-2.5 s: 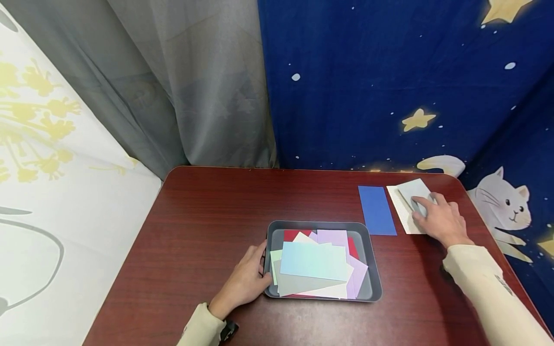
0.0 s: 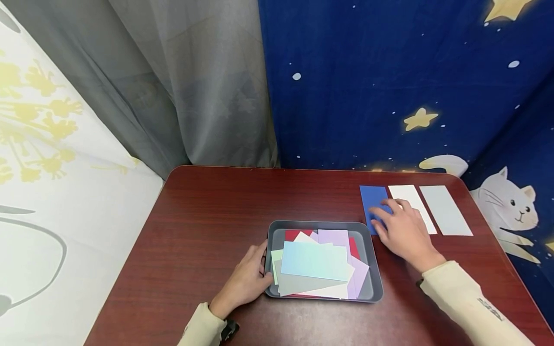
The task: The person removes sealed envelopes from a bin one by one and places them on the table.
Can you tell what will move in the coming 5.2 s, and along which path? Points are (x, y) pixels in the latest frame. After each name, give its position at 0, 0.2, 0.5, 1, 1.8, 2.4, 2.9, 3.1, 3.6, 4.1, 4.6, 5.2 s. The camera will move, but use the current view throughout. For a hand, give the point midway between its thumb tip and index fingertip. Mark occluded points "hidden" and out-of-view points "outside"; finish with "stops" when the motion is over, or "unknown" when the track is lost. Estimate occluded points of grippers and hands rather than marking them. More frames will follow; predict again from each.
light blue envelope: (315, 260) (315, 260) (315, 260) (315, 260) (315, 260) (316, 258) (319, 256) (322, 254) (334, 250) (355, 247) (388, 253) (398, 271)
right hand: (368, 216) (353, 225) (332, 238) (309, 261) (307, 269) (309, 267) (313, 265) (315, 262) (327, 258) (351, 256) (383, 264) (390, 268)

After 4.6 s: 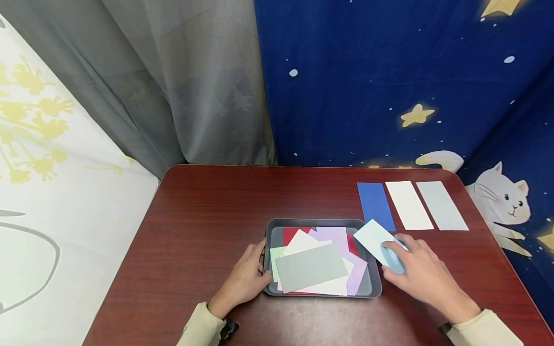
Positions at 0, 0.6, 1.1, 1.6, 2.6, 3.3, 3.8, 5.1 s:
light blue envelope: (385, 249) (396, 267) (394, 271) stops
right hand: (380, 260) (387, 264) (380, 266) (376, 266) (354, 250) (314, 259) (305, 278) (306, 278)

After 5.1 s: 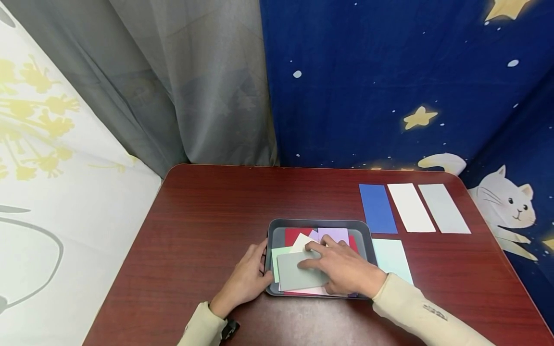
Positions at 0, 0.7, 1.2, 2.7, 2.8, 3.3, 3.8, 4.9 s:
gray-green envelope: (313, 269) (323, 259) (333, 254) (371, 249) (374, 249) (388, 249) (406, 260) (435, 273)
right hand: (307, 279) (320, 268) (331, 262) (368, 260) (371, 260) (385, 260) (401, 263) (420, 271)

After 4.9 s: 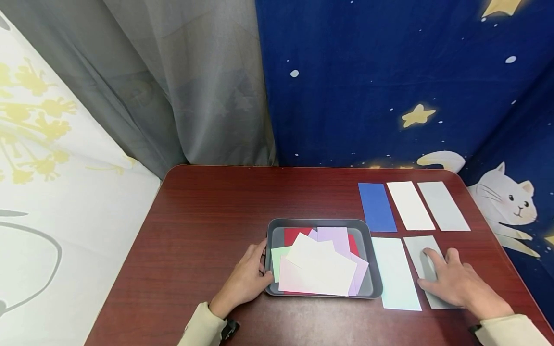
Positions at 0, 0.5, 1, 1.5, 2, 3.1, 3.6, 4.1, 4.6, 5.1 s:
cream envelope: (321, 263) (321, 263) (321, 263) (321, 263) (321, 263) (323, 260) (323, 255) (329, 249) (333, 246) (343, 243)
right hand: (420, 269) (407, 253) (371, 244) (341, 239) (316, 250) (309, 264) (310, 260) (317, 255) (322, 250) (332, 247)

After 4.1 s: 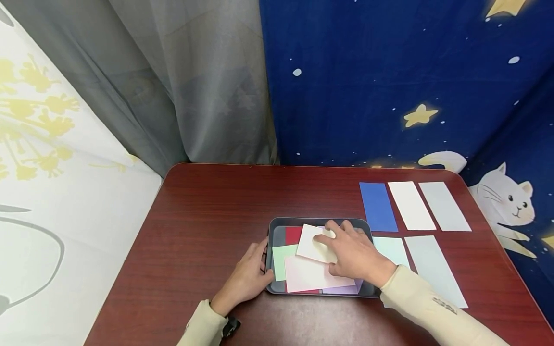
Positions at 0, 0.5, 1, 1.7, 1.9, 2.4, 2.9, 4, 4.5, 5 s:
cream envelope: (330, 248) (334, 245) (344, 242) (363, 238) (368, 237) (382, 239) (404, 246) (447, 262) (465, 268) (468, 270)
right hand: (318, 253) (323, 249) (333, 246) (354, 242) (359, 240) (374, 242) (395, 247) (434, 252) (453, 260) (457, 262)

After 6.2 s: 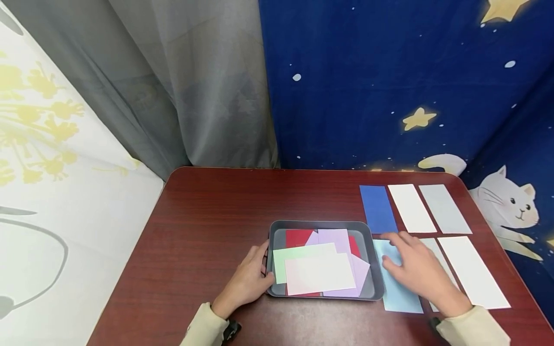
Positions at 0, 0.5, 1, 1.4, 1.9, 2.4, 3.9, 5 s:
pale pink envelope: (320, 273) (320, 273) (320, 273) (320, 273) (322, 270) (321, 269) (317, 246) (291, 217)
left hand: (264, 259) (264, 257) (272, 241) (308, 264) (314, 278) (313, 275) (309, 252) (286, 221)
right hand: (379, 249) (364, 250) stops

